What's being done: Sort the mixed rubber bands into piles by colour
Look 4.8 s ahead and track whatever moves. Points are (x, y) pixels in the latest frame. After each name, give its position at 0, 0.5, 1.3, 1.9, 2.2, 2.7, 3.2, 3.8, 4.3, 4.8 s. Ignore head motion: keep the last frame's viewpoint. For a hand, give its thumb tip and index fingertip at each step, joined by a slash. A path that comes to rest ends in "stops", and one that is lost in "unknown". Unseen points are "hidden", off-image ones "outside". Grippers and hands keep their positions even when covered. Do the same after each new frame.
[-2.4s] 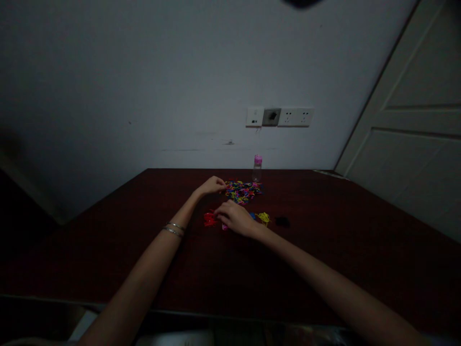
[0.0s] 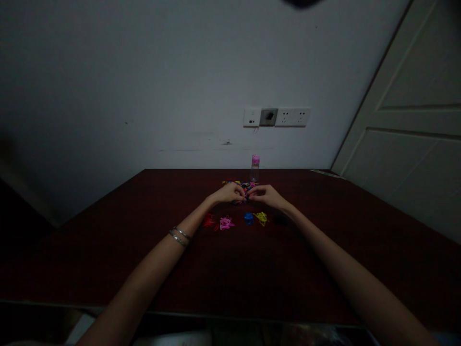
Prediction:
black rubber band: hidden hidden (241, 192) (275, 213) (284, 218) hidden hidden hidden hidden hidden
left hand: (245, 200)/(245, 201) (244, 193)/(245, 193) (242, 192)/(243, 193) (272, 212)/(275, 214) (279, 217)/(287, 218) (223, 184)/(226, 183) (215, 184)/(218, 180) (214, 184)/(217, 181) (220, 184)/(222, 182) (243, 195)/(245, 196)
right hand: (250, 199)/(248, 196) (252, 196)/(250, 194) (255, 210)/(247, 207) (269, 193)/(266, 192) (271, 193)/(268, 191) (265, 196)/(261, 193) (262, 195)/(258, 193) (263, 192)/(260, 192) (260, 190)/(258, 190) (250, 195)/(248, 196)

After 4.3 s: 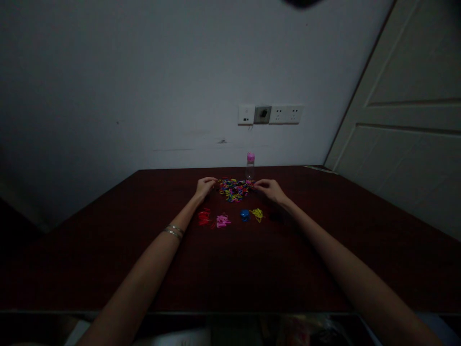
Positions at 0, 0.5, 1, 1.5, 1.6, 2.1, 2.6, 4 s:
red rubber band: hidden hidden (239, 193) (213, 203) (208, 207) (202, 212) hidden hidden
blue rubber band: hidden hidden (243, 192) (244, 202) (244, 205) (245, 209) hidden hidden
left hand: (216, 182)/(218, 181) (239, 192)/(241, 193) (237, 194)/(240, 195) (207, 200)/(212, 201) (202, 204)/(206, 204) (199, 212)/(201, 212) (215, 198)/(217, 198) (237, 195)/(238, 197)
right hand: (255, 187)/(254, 187) (245, 192)/(244, 193) (245, 192)/(244, 193) (246, 203)/(245, 203) (246, 206)/(245, 205) (247, 208)/(245, 208) (254, 196)/(252, 197) (258, 193)/(256, 194)

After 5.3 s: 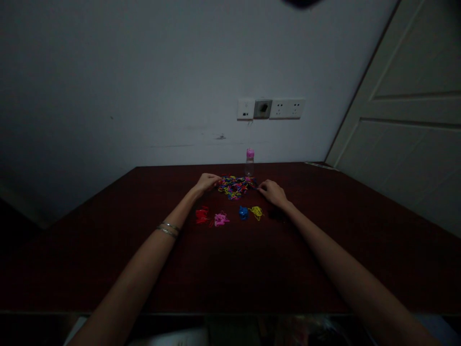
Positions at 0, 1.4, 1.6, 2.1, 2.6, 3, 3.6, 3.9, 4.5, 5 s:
blue rubber band: hidden hidden (229, 194) (244, 209) hidden hidden hidden hidden hidden hidden
red rubber band: hidden hidden hidden hidden hidden hidden (248, 186) (217, 206) hidden hidden
left hand: (221, 179)/(222, 182) (227, 196)/(228, 197) (228, 194)/(230, 195) (243, 212)/(245, 210) (234, 188)/(234, 189) (229, 185)/(229, 187) (226, 184)/(226, 186) (223, 183)/(223, 185) (224, 185)/(224, 187) (228, 195)/(229, 192)
right hand: (259, 189)/(259, 190) (254, 196)/(252, 197) (256, 194)/(254, 195) (259, 191)/(257, 191) (257, 188)/(256, 187) (254, 187)/(254, 186) (249, 186)/(248, 186) (222, 204)/(221, 205) (221, 202)/(218, 203) (261, 186)/(258, 187)

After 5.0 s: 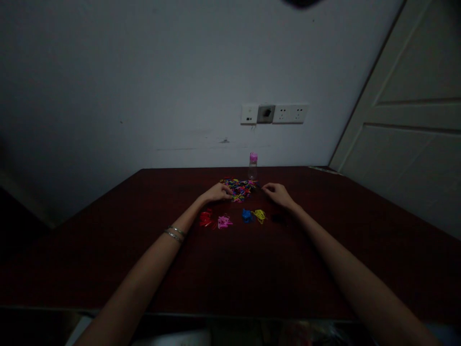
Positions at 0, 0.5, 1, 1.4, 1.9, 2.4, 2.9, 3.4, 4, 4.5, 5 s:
blue rubber band: hidden (231, 194) (249, 209) hidden hidden hidden hidden hidden hidden hidden hidden
black rubber band: hidden hidden hidden hidden (245, 199) (254, 197) (271, 211) hidden hidden hidden hidden
blue rubber band: hidden hidden hidden hidden hidden hidden hidden hidden (229, 197) (244, 212) hidden
left hand: (231, 198)/(233, 196) (231, 194)/(231, 195) (247, 207)/(248, 211) (247, 202)/(248, 205) (232, 185)/(233, 188) (231, 186)/(232, 190) (230, 190)/(230, 192) (230, 198)/(229, 198) (226, 197)/(227, 198) (241, 211)/(243, 212) (254, 220)/(249, 213)
right hand: (264, 190)/(262, 190) (267, 190)/(264, 190) (264, 191)/(261, 192) (255, 196)/(251, 196) (248, 199)/(245, 198) (258, 197)/(253, 196) (279, 209)/(273, 210) (276, 197)/(272, 198) (276, 195)/(272, 196) (264, 198)/(262, 200) (266, 199)/(263, 200)

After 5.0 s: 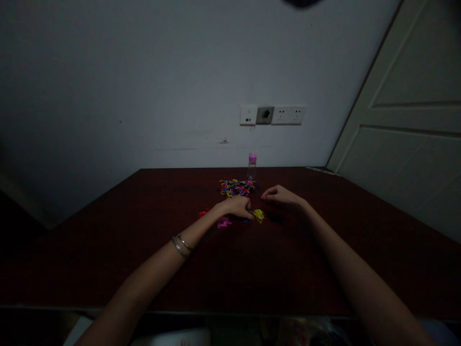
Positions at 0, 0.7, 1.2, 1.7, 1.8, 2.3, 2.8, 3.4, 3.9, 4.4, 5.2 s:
black rubber band: hidden hidden hidden hidden hidden hidden (258, 188) (272, 206) hidden hidden hidden
left hand: (254, 219)/(249, 213) (254, 218)/(246, 214) (248, 213)/(246, 212) (216, 187)/(217, 187) (210, 186)/(211, 186) (208, 188)/(210, 189) (209, 188)/(211, 189) (209, 189)/(211, 190) (213, 189)/(214, 188) (231, 202)/(233, 201) (231, 198)/(232, 197)
right hand: (265, 199)/(262, 200) (266, 199)/(263, 200) (266, 199)/(264, 200) (265, 192)/(264, 189) (262, 192)/(261, 187) (263, 188)/(261, 185) (260, 188)/(260, 189) (274, 205)/(274, 206) (277, 207)/(274, 206) (275, 200)/(274, 200) (276, 200)/(274, 199)

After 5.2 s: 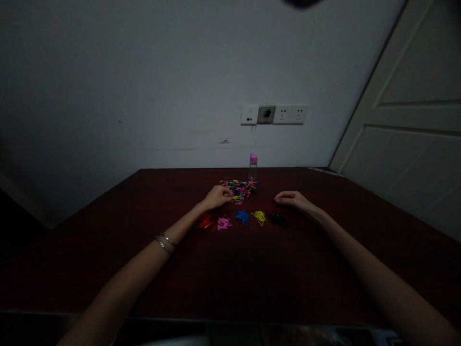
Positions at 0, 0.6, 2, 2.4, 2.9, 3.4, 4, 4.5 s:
yellow rubber band: (233, 199) (249, 203) hidden hidden hidden hidden hidden hidden
yellow rubber band: hidden hidden hidden hidden hidden (243, 198) (258, 209) hidden
left hand: (231, 199)/(232, 199) (247, 204)/(246, 205) (220, 188)/(222, 190) (214, 188)/(216, 189) (213, 190)/(215, 191) (214, 191)/(216, 192) (216, 192)/(217, 193) (222, 195)/(223, 194)
right hand: (277, 201)/(275, 201) (277, 201)/(275, 201) (275, 214)/(271, 220) (274, 207)/(269, 213) (250, 199)/(243, 199) (244, 197)/(244, 199) (262, 208)/(258, 209) (261, 203)/(258, 205)

